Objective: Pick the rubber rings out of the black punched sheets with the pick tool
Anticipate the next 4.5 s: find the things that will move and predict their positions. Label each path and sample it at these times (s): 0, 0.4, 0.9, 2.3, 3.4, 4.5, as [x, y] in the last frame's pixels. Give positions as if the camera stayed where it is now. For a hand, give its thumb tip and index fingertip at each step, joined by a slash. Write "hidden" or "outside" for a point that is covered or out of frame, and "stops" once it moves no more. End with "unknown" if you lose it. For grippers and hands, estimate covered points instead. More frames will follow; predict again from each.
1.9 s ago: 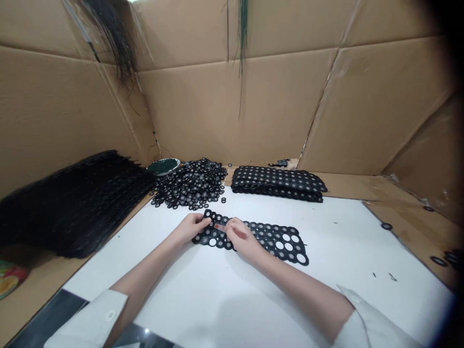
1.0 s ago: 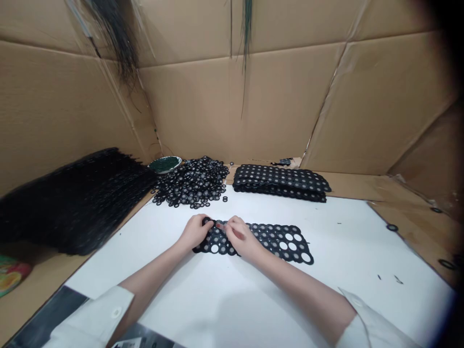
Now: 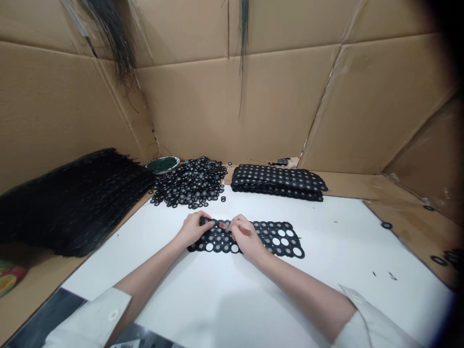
black punched rubber sheet: [257, 234] [256, 234] [252, 234] [250, 231] [252, 232] [248, 229]
thin reddish pick tool: [233, 228] [234, 226] [229, 230] [230, 230] [227, 231] [222, 232]
right hand: [234, 225]/[234, 236] [237, 224]/[238, 235] [228, 225]/[234, 239] [232, 225]/[232, 235] [228, 225]/[233, 238] [223, 227]/[228, 240]

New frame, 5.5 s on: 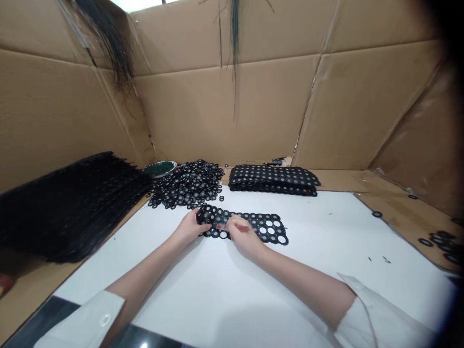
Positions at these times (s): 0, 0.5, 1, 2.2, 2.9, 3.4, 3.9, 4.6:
black punched rubber sheet: [246, 223] [245, 221] [243, 220] [243, 220] [233, 221] [231, 227] [231, 231] [230, 231]
left hand: [211, 225]/[209, 216] [206, 221]/[205, 212] [210, 234]/[207, 216] [210, 233]/[207, 216] [202, 226]/[206, 206] [206, 220]/[211, 216] [209, 219]/[212, 216] [209, 217]/[209, 221]

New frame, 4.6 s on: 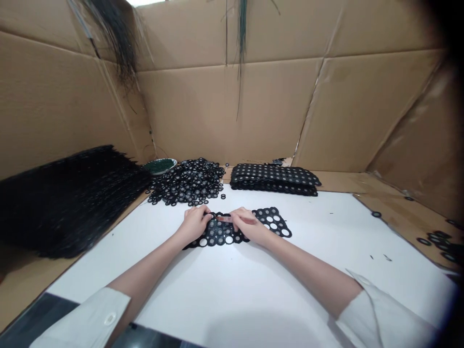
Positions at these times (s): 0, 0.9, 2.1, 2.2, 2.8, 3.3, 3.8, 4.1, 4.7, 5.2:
thin reddish pick tool: [234, 219] [229, 228] [231, 217] [232, 216] [239, 221] [239, 217] [247, 216] [249, 217] stops
left hand: [210, 215]/[211, 218] [211, 228]/[211, 214] [217, 213]/[218, 217] [216, 212]/[217, 215] [217, 221]/[210, 223] [218, 215]/[218, 216] [223, 224]/[224, 214] [223, 224]/[224, 214] [221, 226]/[224, 215] [221, 226]/[220, 212]
right hand: [232, 216]/[237, 231] [227, 223]/[224, 235] [232, 215]/[228, 223] [234, 212]/[231, 223] [236, 216]/[232, 230] [236, 212]/[242, 227] [247, 211]/[250, 227] [248, 214]/[254, 229] [247, 215]/[252, 230] [245, 218]/[248, 234]

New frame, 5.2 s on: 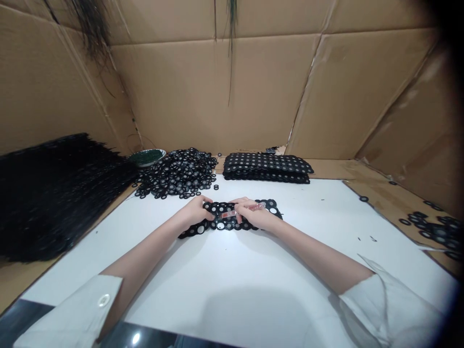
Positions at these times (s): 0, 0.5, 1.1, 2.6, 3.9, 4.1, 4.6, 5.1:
black punched rubber sheet: [229, 218] [229, 219] [229, 217] [221, 214] [220, 213] [223, 214] stops
thin reddish pick tool: [240, 211] [234, 215] [240, 209] [234, 198] [231, 199] [239, 198] [242, 199] [243, 197]
left hand: [214, 218]/[213, 204] [212, 218]/[213, 206] [208, 227]/[204, 222] [209, 218]/[205, 222] [207, 220]/[204, 219] [210, 224]/[206, 219] [211, 218]/[211, 215] [215, 215]/[213, 217]
right hand: [239, 208]/[242, 224] [230, 210]/[235, 227] [234, 203]/[230, 209] [222, 202]/[224, 210] [220, 205]/[222, 211] [229, 197]/[230, 204] [232, 199]/[234, 205] [234, 197]/[233, 204]

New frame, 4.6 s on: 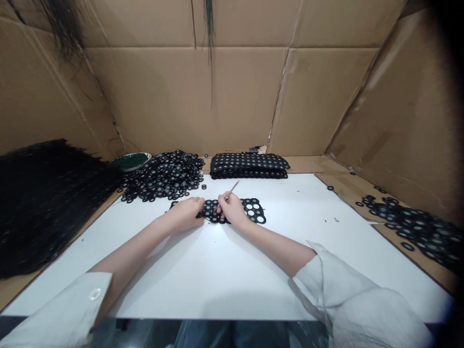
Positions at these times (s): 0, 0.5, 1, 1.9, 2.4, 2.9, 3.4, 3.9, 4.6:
black punched rubber sheet: [215, 210] [214, 209] [215, 209] [213, 218] [212, 216] [212, 222] [212, 223] [211, 223] [207, 217]
thin reddish pick tool: [228, 195] [229, 193] [225, 192] [227, 193] [223, 193] [229, 203] [229, 212] [222, 214] [226, 213]
left hand: [200, 215]/[201, 212] [205, 212]/[203, 214] [205, 208]/[203, 209] [201, 215]/[201, 216] [202, 214]/[201, 213] [204, 214]/[208, 210] [205, 210]/[204, 212] [205, 210]/[205, 214] [199, 205]/[200, 207]
right hand: [219, 196]/[221, 201] [221, 195]/[221, 200] [216, 196]/[219, 201] [218, 195]/[219, 201] [214, 198]/[216, 202] [218, 205]/[219, 205] [218, 210]/[222, 210] [217, 211]/[218, 213] [215, 207]/[217, 218]

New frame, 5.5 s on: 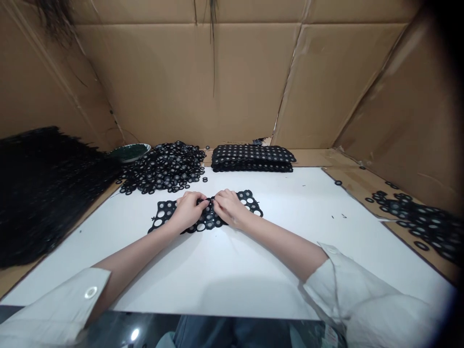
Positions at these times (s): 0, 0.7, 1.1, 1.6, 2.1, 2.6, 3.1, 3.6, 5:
thin reddish pick tool: [222, 208] [231, 203] [232, 204] [229, 206] [230, 207] [228, 208] [220, 215] [230, 207] [222, 216]
left hand: [208, 201]/[207, 203] [201, 197]/[203, 199] [194, 203]/[205, 202] [194, 206]/[204, 202] [201, 212]/[205, 203] [203, 209]/[204, 201] [205, 210]/[199, 212] [202, 206]/[197, 206] [204, 218]/[197, 209]
right hand: [214, 204]/[215, 211] [221, 204]/[223, 215] [217, 204]/[222, 215] [217, 204]/[222, 216] [217, 205]/[221, 216] [216, 205]/[220, 216] [209, 208]/[214, 214] [216, 208]/[219, 220] [211, 209]/[213, 213]

